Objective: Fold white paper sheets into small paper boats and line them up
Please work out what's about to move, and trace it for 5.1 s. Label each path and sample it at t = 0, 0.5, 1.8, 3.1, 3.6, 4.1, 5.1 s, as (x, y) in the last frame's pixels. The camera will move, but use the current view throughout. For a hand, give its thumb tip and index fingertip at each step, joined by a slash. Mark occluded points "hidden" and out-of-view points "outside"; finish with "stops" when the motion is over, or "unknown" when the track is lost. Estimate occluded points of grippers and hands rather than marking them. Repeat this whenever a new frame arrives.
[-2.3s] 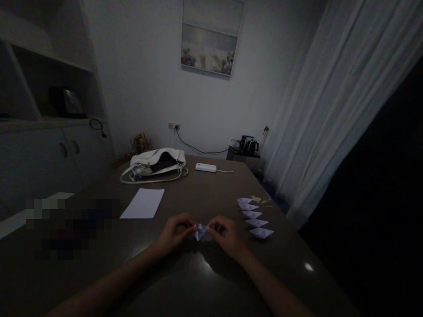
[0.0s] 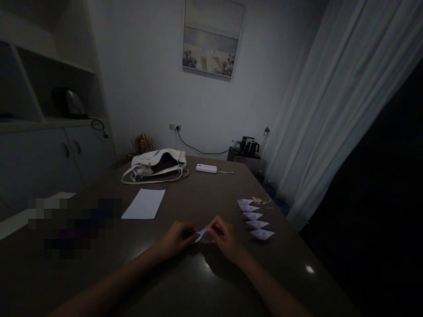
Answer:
folded white paper boat: (203, 234) (201, 232) (204, 233) (204, 235) (205, 240) (203, 243) (200, 244)
left hand: (200, 235)/(198, 239) (202, 236)/(201, 235) (201, 236)/(199, 239) (203, 238)/(205, 237) (204, 239)/(203, 242) (204, 246)/(201, 246) (203, 240)/(199, 249)
right hand: (208, 229)/(209, 231) (211, 223)/(213, 226) (204, 235)/(203, 234) (205, 234)/(203, 231) (203, 237)/(205, 233) (203, 246)/(205, 236) (198, 248)/(201, 253)

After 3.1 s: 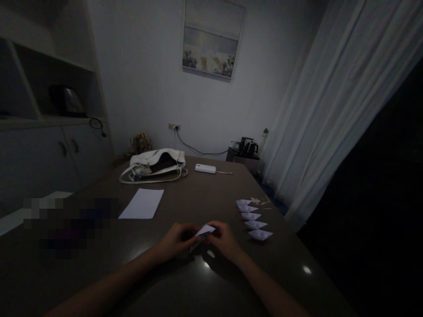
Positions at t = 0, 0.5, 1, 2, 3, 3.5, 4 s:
folded white paper boat: (202, 235) (203, 241) (202, 243) (198, 244) (202, 228) stops
left hand: (202, 238)/(203, 237) (203, 239)/(202, 242) (203, 246)/(200, 246) (202, 241)/(197, 249) (198, 228)/(190, 245) (198, 230)/(192, 249) (197, 223)/(194, 249)
right hand: (204, 234)/(202, 231) (202, 238)/(204, 233) (201, 246)/(204, 236) (197, 248)/(200, 253) (205, 230)/(206, 239) (206, 228)/(205, 240) (210, 223)/(209, 237)

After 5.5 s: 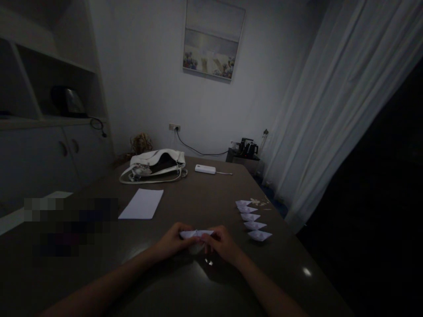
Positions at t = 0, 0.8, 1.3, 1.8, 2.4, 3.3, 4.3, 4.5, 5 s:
folded white paper boat: (197, 234) (200, 239) (202, 230) (204, 224) (204, 214) (204, 215) (203, 218) stops
left hand: (198, 238)/(193, 234) (200, 238)/(196, 245) (202, 242)/(202, 232) (201, 235)/(204, 226) (203, 223)/(204, 225) (202, 222)/(205, 221) (200, 222)/(201, 216) stops
right hand: (201, 234)/(200, 246) (199, 244)/(201, 254) (202, 236)/(202, 242) (200, 230)/(199, 229) (200, 218)/(199, 220) stops

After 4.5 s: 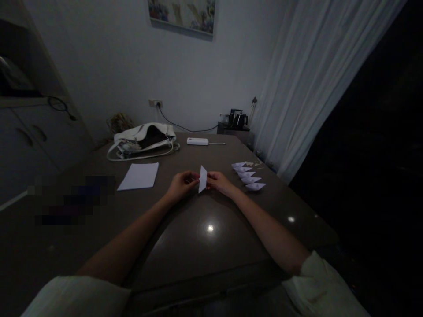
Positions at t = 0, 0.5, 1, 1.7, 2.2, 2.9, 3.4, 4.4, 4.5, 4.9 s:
left hand: (200, 180)/(200, 177) (199, 183)/(199, 179) (198, 182)/(201, 179) (201, 187)/(203, 186) (200, 186)/(203, 186) (200, 181)/(202, 176) stops

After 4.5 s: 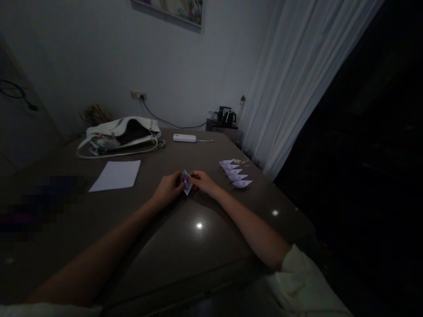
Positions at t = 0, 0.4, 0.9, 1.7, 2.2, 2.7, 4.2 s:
right hand: (185, 179)/(186, 180) (185, 179)/(186, 180) (187, 175)/(188, 176) (191, 170)/(185, 171) (189, 178)/(185, 172) (189, 179)/(186, 174) (189, 179)/(188, 171)

